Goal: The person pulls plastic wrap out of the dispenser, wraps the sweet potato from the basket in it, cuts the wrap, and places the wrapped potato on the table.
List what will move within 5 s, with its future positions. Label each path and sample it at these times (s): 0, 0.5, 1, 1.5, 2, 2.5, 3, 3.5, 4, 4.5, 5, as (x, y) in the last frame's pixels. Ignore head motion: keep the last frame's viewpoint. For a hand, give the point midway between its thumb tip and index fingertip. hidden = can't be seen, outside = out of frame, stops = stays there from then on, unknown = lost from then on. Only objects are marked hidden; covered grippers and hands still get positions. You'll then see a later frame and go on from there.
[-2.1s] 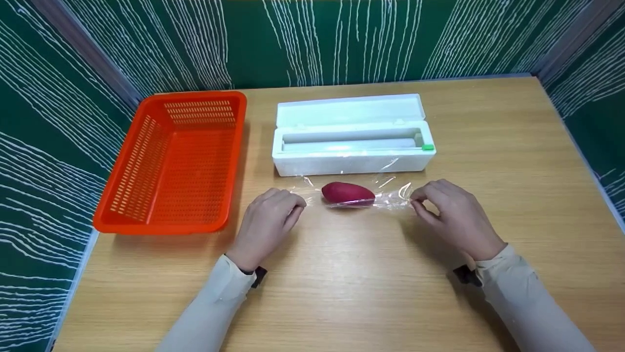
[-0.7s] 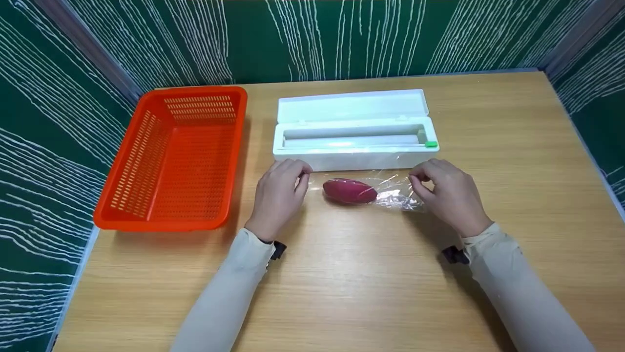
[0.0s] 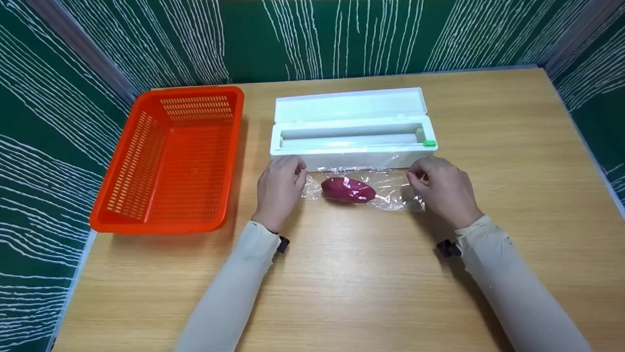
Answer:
sheet of clear plastic wrap: (361, 189) (363, 187) (356, 185) (353, 183) stops
left hand: (315, 168) (331, 171) (351, 186) (352, 185) (354, 183) (350, 180) stops
right hand: (424, 173) (421, 172) (387, 188) (372, 192) (369, 189) (377, 183) stops

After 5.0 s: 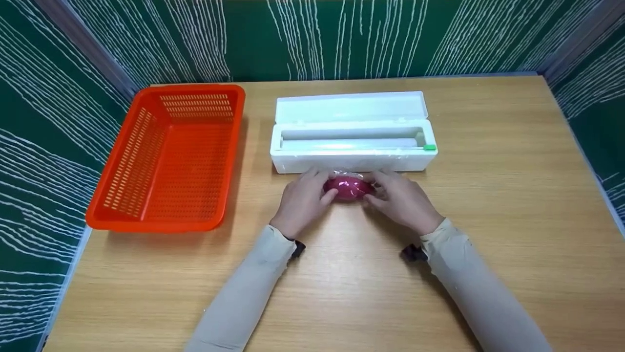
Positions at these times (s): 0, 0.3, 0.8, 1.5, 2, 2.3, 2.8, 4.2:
purple sweet potato: (349, 187) (349, 187) (351, 186) (353, 190) (364, 191) stops
sheet of clear plastic wrap: (351, 183) (350, 183) (352, 183) (359, 185) (395, 189) stops
left hand: (348, 182) (351, 183) (354, 184) (351, 176) (332, 159) (329, 155) (333, 151) (411, 150)
right hand: (375, 188) (375, 188) (371, 187) (395, 176) (433, 149) (427, 149) stops

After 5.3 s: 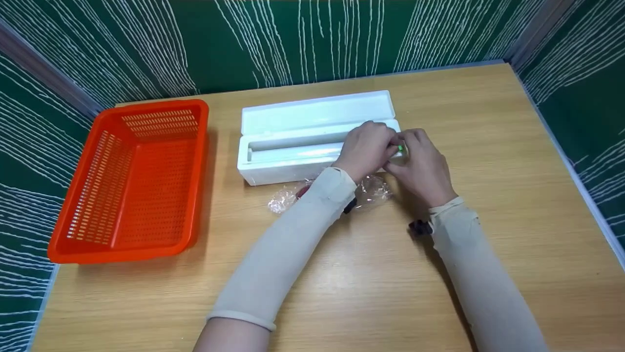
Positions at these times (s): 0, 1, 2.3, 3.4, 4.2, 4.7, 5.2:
green slide cutter: (401, 148) (396, 148) (388, 149) (377, 151) stops
left hand: (408, 146) (402, 146) (395, 145) (383, 147) (384, 146) (383, 145) (378, 146)

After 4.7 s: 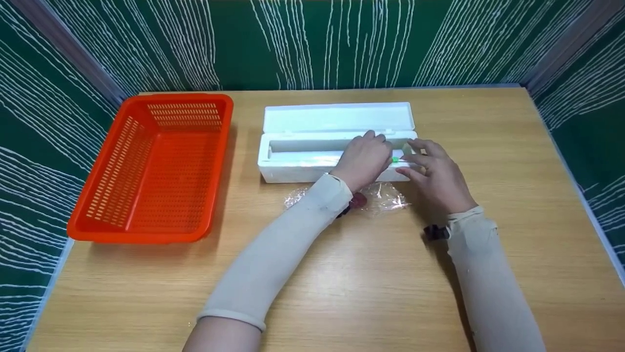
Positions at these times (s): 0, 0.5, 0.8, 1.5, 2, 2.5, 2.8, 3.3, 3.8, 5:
left hand: (401, 155) (396, 155) (397, 156) (401, 159) (396, 160) (368, 157) (365, 157) (344, 158) (305, 155) (285, 155)

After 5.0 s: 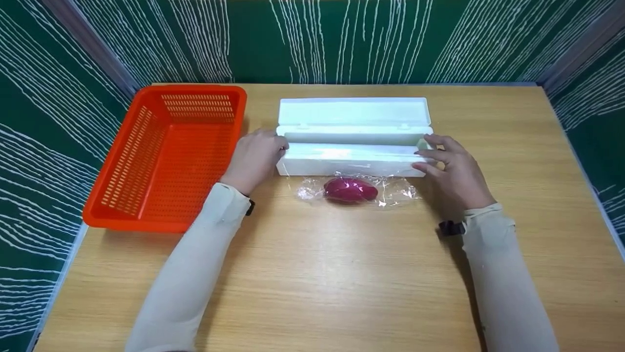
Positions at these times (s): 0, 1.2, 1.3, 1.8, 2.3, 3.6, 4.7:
sheet of clear plastic wrap: (357, 189) (357, 189) (357, 189) (357, 189) (374, 187) (369, 186) (355, 191)
left hand: (298, 148) (305, 137) (308, 138) (324, 162) (354, 189) (369, 184) (366, 190)
right hand: (427, 158) (428, 156) (430, 156) (434, 160) (432, 166) (399, 186) (370, 190)

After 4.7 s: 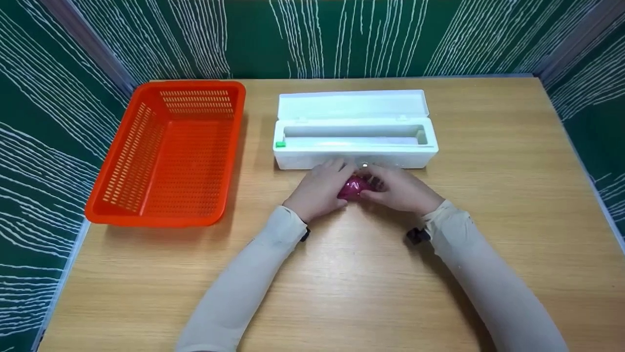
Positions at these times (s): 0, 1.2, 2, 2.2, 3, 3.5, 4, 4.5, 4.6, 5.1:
left hand: (366, 182) (357, 183) (353, 180) (350, 179) (351, 173) (352, 186) stops
right hand: (370, 182) (372, 188) (372, 180) (376, 183) (374, 184) (376, 179) (377, 175) (378, 178) (383, 179) (377, 190)

